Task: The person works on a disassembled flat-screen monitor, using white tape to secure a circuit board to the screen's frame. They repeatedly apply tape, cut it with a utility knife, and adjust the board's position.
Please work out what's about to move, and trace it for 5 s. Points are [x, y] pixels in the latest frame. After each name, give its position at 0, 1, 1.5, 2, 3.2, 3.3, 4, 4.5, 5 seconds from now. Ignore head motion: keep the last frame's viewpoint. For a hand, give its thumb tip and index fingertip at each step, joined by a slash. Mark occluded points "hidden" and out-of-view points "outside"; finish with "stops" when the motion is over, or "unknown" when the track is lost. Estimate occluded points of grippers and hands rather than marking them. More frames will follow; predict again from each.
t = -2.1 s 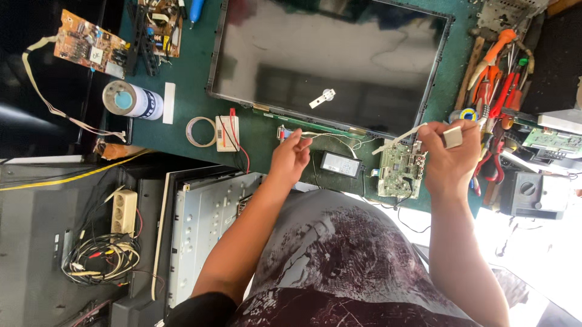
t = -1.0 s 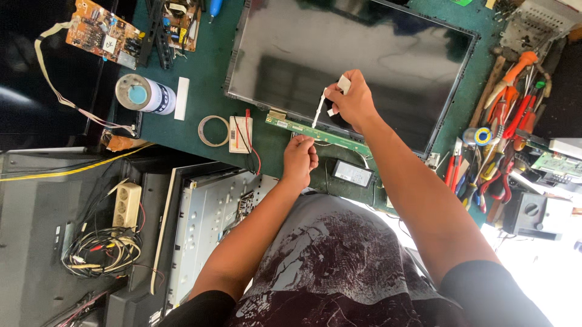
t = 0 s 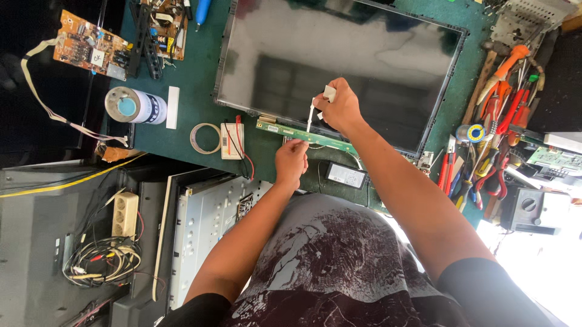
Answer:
white plastic clip stick: [310, 117] [314, 119] [315, 118] [318, 119] [329, 125] [329, 124] [328, 125] [315, 122] [308, 118]
piece of masking tape: [329, 93] [371, 100] [347, 118] [344, 110] hidden hidden hidden hidden hidden
short white LED strip piece: [332, 110] [332, 110] [329, 108] [325, 88] stops
left hand: [305, 143]/[305, 142] [308, 146]/[309, 147] [312, 146]/[312, 146] [311, 147]/[312, 147] [321, 150]/[319, 147] [322, 148]/[320, 147] [321, 148]/[318, 146] [302, 145]/[298, 138] [302, 142]/[300, 140]
right hand: [318, 101]/[327, 94] [356, 100]/[354, 98] [340, 120]/[333, 110] [331, 115]/[331, 101] [333, 110]/[332, 111] [332, 112]/[332, 110] [328, 114]/[330, 109] [319, 110]/[319, 110] [310, 107]/[310, 105]

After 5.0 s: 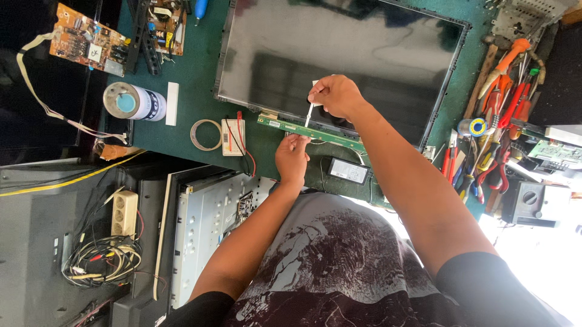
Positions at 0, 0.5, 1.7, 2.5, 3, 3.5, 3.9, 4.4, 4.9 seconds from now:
piece of masking tape: hidden hidden [322, 109] [309, 110] stops
left hand: [304, 137]/[301, 135] [306, 136]/[305, 137] [306, 138]/[305, 138] [306, 138]/[305, 138] [306, 138]/[305, 138] [306, 138]/[306, 138] [303, 144]/[299, 144] [310, 128]/[307, 109] [312, 131]/[307, 109]
right hand: [312, 101]/[312, 99] [320, 104]/[323, 91] [324, 107]/[321, 99] [314, 112]/[322, 96] [312, 113]/[322, 99] [309, 115]/[327, 101] [310, 116]/[330, 105] [310, 115]/[330, 107] [315, 115]/[331, 108]

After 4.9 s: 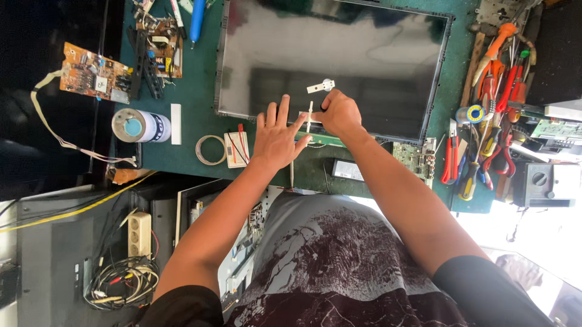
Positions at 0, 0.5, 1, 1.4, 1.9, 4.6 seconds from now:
left hand: [310, 136]/[304, 116] [310, 141]/[308, 117] [301, 133]/[306, 116] [300, 133]/[308, 119] [299, 130]/[305, 116] outside
right hand: [313, 121]/[327, 112] [327, 125]/[314, 115] [332, 131]/[318, 115] [326, 136]/[310, 121] [330, 138]/[316, 123] unknown

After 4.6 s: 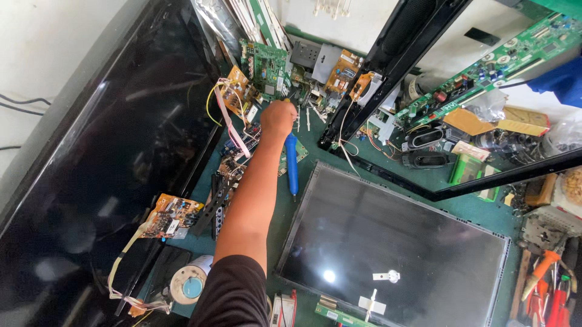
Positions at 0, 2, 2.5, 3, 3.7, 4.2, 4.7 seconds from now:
white plastic clip stick: hidden hidden [299, 128] [336, 238] outside outside outside
left hand: [294, 116]/[295, 117] [309, 112]/[311, 110] [296, 119]/[300, 115] [330, 238]/[331, 233] outside outside outside

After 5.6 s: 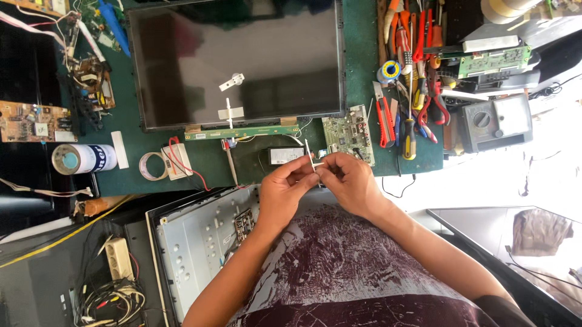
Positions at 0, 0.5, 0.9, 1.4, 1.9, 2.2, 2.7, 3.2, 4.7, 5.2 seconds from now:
white plastic clip stick: [311, 161] [321, 163] [316, 155] [305, 157] [267, 161] [277, 157] [274, 110] [265, 107] [268, 112] [270, 114]
left hand: [316, 179]/[308, 157] [322, 179]/[316, 161] [322, 169]/[316, 153] [327, 174]/[319, 161] [286, 164]/[282, 156] [293, 155]/[289, 150] [259, 147]/[258, 142] [256, 139]/[257, 140] [266, 141]/[266, 139] [274, 141]/[270, 140]
right hand: [322, 170]/[323, 169] [331, 167]/[331, 168] [375, 179]/[377, 177] [329, 183]/[329, 178] [354, 171]/[353, 167] [297, 162]/[298, 155] [287, 94]/[284, 95] [271, 86]/[272, 94] [269, 105]/[268, 98] [273, 106]/[271, 99]

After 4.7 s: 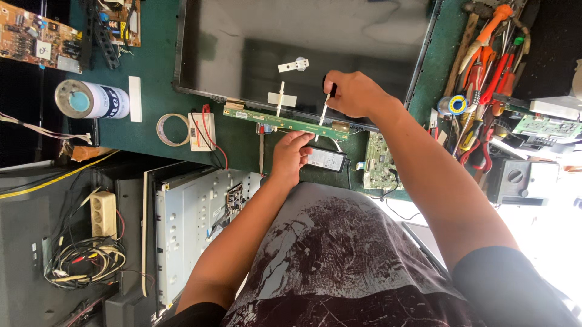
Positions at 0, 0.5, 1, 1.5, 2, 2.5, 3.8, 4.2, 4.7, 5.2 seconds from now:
roll of masking tape: [173, 130] [173, 130] [173, 130] [173, 130] [158, 130] [317, 164] [357, 195] [354, 203] [344, 182] [347, 191]
red utility knife: [429, 138] [429, 138] [429, 138] [429, 138] [429, 138] [429, 138] [429, 138] [429, 138] [436, 131] [377, 193]
left hand: [308, 136]/[306, 133] [318, 139]/[310, 135] [315, 142]/[306, 137] [237, 156]/[233, 151] [171, 149]/[169, 144] [308, 184]/[313, 183] [377, 208]/[361, 193] [369, 204]/[368, 196] [354, 197]/[344, 163] [362, 202]/[358, 167]
right hand: [329, 103]/[329, 94] [331, 104]/[330, 96] [330, 103]/[333, 92] [346, 96]/[355, 87] [382, 151]/[385, 151] [337, 208]/[351, 176] [384, 195]/[386, 189] [399, 172]/[402, 170] [427, 150]/[441, 139] [397, 199]/[380, 188]

